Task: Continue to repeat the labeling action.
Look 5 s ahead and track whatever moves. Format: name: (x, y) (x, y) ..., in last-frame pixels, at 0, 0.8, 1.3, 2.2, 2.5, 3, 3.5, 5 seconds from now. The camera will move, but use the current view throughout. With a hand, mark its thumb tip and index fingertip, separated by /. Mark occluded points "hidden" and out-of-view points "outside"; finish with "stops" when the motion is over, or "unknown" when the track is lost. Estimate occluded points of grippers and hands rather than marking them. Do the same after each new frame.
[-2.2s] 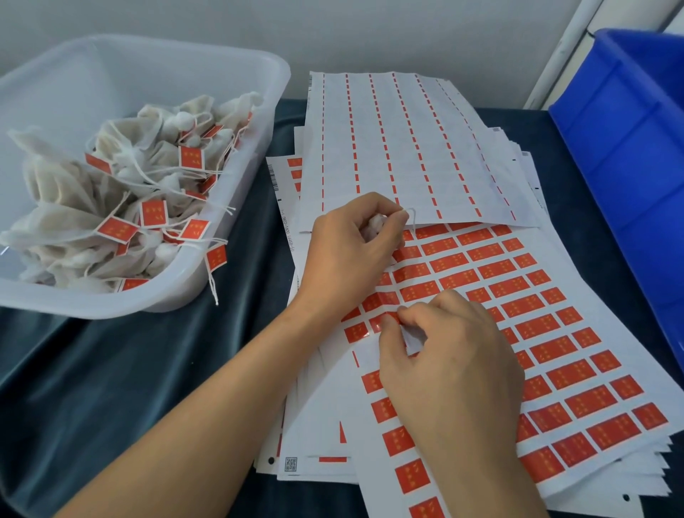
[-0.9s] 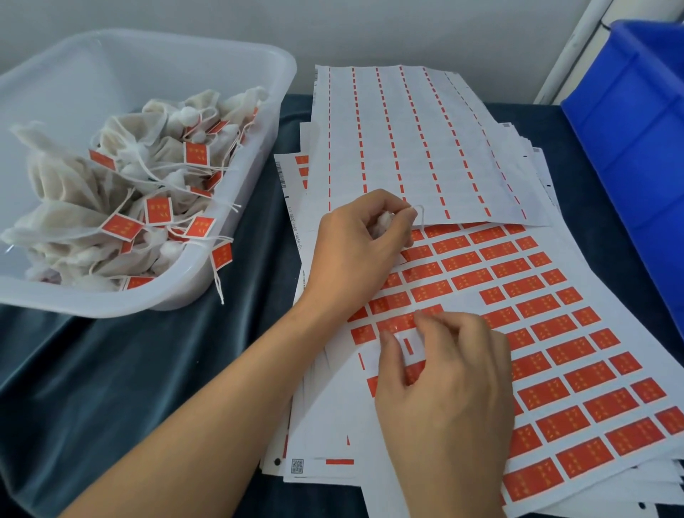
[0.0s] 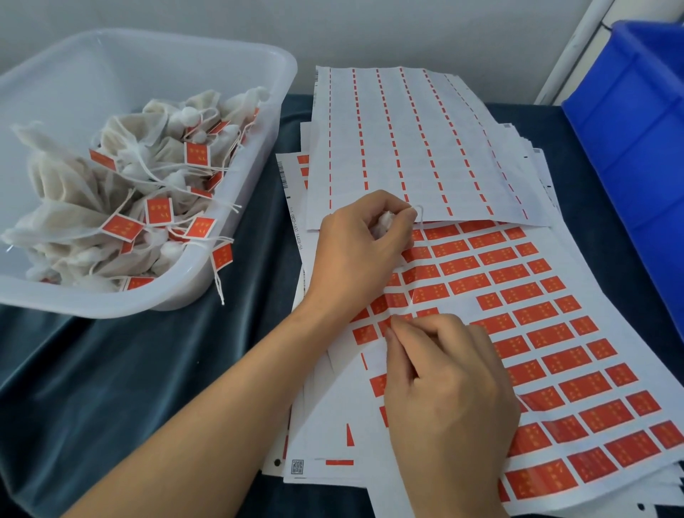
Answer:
white mesh tea bag with string: (383, 223) (380, 221) (380, 242) (383, 251) (391, 258) (384, 270) (372, 258) (401, 272)
red sticker label: (402, 319) (373, 320) (349, 320) (448, 228) (435, 250) (443, 250) (455, 192) (422, 188)
left hand: (410, 199)/(415, 209) (404, 198)/(411, 209) (382, 189)/(392, 198) (394, 186)/(403, 201) (403, 188)/(412, 201) (409, 196)/(419, 212) (379, 175)/(403, 185) (419, 193)/(430, 189)
right hand: (391, 338)/(400, 318) (378, 342)/(391, 329) (367, 299)/(369, 270) (452, 193)/(432, 183) (434, 191)/(432, 159) (440, 189)/(425, 195) (465, 181)/(450, 163) (437, 185)/(442, 186)

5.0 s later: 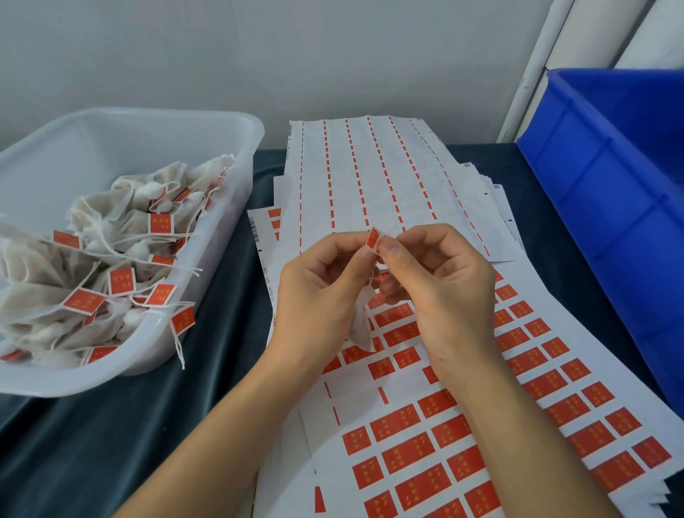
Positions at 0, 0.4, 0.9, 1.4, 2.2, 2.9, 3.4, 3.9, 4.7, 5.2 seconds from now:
white mesh tea bag with string: (361, 323) (361, 323) (362, 323) (362, 324) (362, 325) (364, 329) (354, 298) (355, 311) (356, 331) (357, 333)
red sticker label: (374, 240) (378, 240) (368, 240) (368, 245) (363, 245) (371, 248) (378, 255) (391, 261) (388, 271) (391, 272)
left hand: (370, 246)/(383, 240) (364, 256)/(384, 248) (370, 246)/(387, 254) (372, 248)/(388, 265) (372, 247)/(387, 263) (371, 248)/(360, 236) (385, 258)/(386, 237) (384, 251)/(390, 239) (376, 252)/(399, 262) (379, 257)/(400, 270)
right hand: (385, 238)/(393, 237) (390, 237)/(398, 238) (383, 244)/(394, 240) (396, 236)/(383, 240) (387, 245)/(376, 242) (390, 245)/(385, 251) (399, 241)/(383, 245) (408, 239)/(382, 238) (401, 240)/(386, 245) (403, 240)/(386, 243)

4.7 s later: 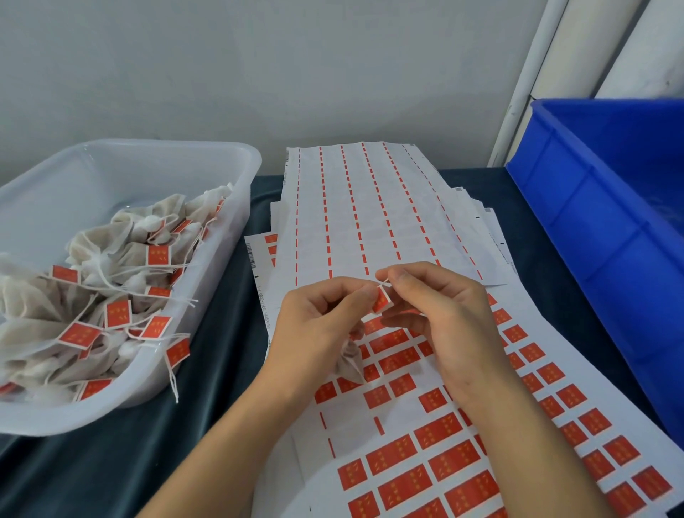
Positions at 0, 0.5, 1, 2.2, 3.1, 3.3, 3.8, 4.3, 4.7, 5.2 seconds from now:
white mesh tea bag with string: (351, 361) (351, 363) (351, 364) (350, 365) (338, 350) (257, 314) (82, 237) (87, 215) stops
red sticker label: (382, 300) (384, 301) (383, 300) (377, 300) (357, 289) (256, 273) (201, 250) (160, 233) (131, 221) (131, 221)
left hand: (369, 281)/(392, 291) (372, 285)/(393, 299) (372, 285)/(391, 300) (368, 287)/(376, 296) (331, 295)/(334, 297) (230, 248)/(239, 251) (67, 195)/(81, 193) (86, 210)/(100, 157) (291, 228)/(317, 199) (425, 320)/(424, 288)
right hand: (394, 269)/(378, 274) (395, 269)/(379, 272) (397, 268)/(380, 272) (384, 282)/(376, 286) (351, 274)/(353, 279) (243, 244)/(250, 254) (94, 196)/(90, 203) (116, 193)/(113, 169) (314, 210)/(299, 203) (431, 313)/(428, 285)

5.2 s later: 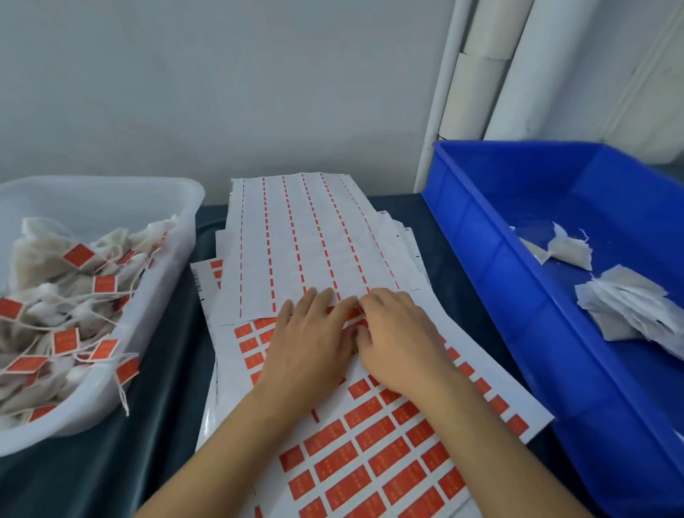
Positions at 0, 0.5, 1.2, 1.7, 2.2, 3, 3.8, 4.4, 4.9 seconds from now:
white mesh tea bag with string: (533, 251) (533, 251) (511, 225) (535, 228) (328, 263) (291, 314) (298, 300) (307, 314) (305, 309)
left hand: (353, 324)/(353, 297) (355, 339)/(359, 300) (449, 363)/(460, 327) (431, 362)/(447, 336) (324, 280)/(299, 232) (279, 284)/(288, 305) (299, 287)/(310, 313) (308, 296)/(319, 318) (310, 294)/(327, 304)
right hand: (355, 317)/(354, 295) (405, 253)/(404, 265) (518, 253)/(505, 252) (561, 189)/(547, 187) (325, 224)/(317, 224) (266, 259)/(270, 266) (324, 201)/(327, 228) (339, 214)/(328, 221) (323, 209)/(311, 218)

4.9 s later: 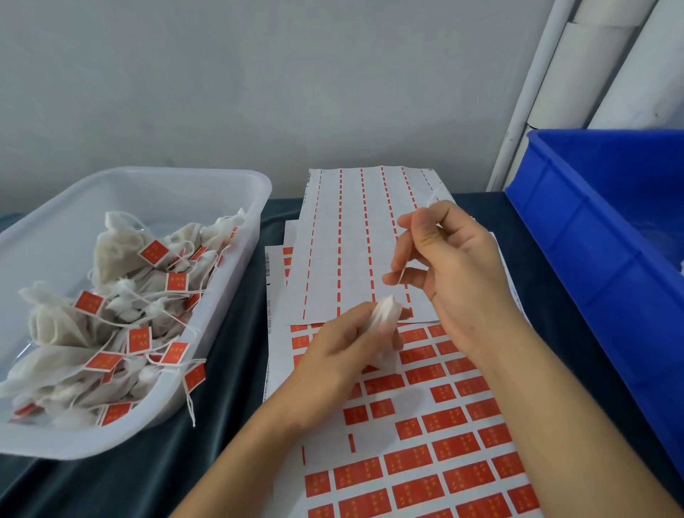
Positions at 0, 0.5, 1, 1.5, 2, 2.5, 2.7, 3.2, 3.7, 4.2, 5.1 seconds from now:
white mesh tea bag with string: (383, 329) (381, 330) (357, 313) (367, 333) (372, 338) (358, 324) (353, 321) (354, 318) (364, 330) stops
left hand: (386, 310)/(401, 320) (378, 311)/(404, 344) (351, 287)/(382, 290) (393, 319)/(398, 333) (389, 328)/(392, 334) (373, 311)/(379, 313) (370, 305)/(376, 310) (365, 303)/(372, 317) (375, 308)/(386, 330) (365, 306)/(380, 326) (379, 311)/(386, 327)
right hand: (413, 213)/(395, 223) (430, 222)/(415, 228) (387, 293)/(388, 311) (379, 297)/(373, 304) (375, 300)/(373, 313) (381, 302)/(372, 316) (379, 307)/(371, 319) (379, 304)/(379, 308) (385, 306)/(382, 303) (378, 319)/(374, 306) (378, 318)/(385, 316)

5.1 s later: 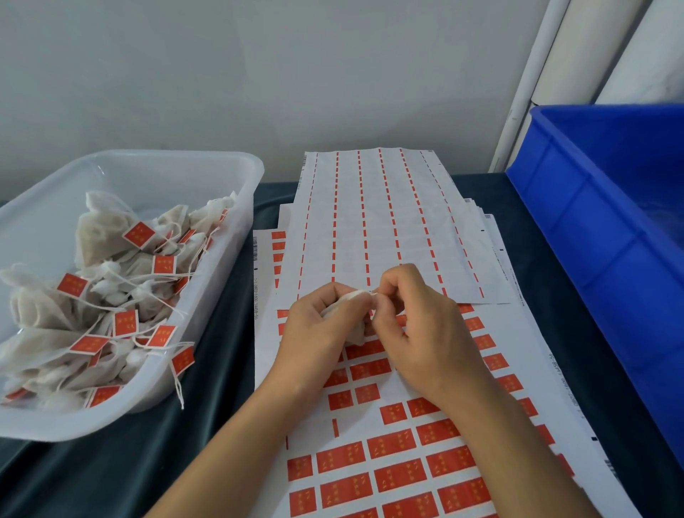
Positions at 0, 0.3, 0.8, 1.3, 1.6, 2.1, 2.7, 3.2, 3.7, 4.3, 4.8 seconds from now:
white mesh tea bag with string: (354, 315) (352, 321) (359, 322) (347, 326) (340, 323) (347, 346) (344, 350) (352, 356) (345, 364) (360, 354) (349, 343)
left hand: (372, 292)/(379, 308) (361, 293)/(370, 317) (357, 295)/(383, 300) (358, 295)/(379, 307) (380, 300)/(392, 310) (359, 305)/(371, 321) (365, 295)/(375, 311) (373, 298)/(384, 312) (373, 300)/(381, 316) (367, 295)/(378, 308) (332, 280)/(345, 285)
right hand: (370, 299)/(378, 297) (378, 296)/(381, 293) (393, 286)/(393, 282) (407, 284)/(416, 283) (413, 285)/(422, 284) (403, 288)/(406, 290) (431, 260)/(426, 254) (387, 297)/(382, 290) (421, 292)/(420, 302) (396, 393)/(443, 360) (333, 416)/(380, 399)

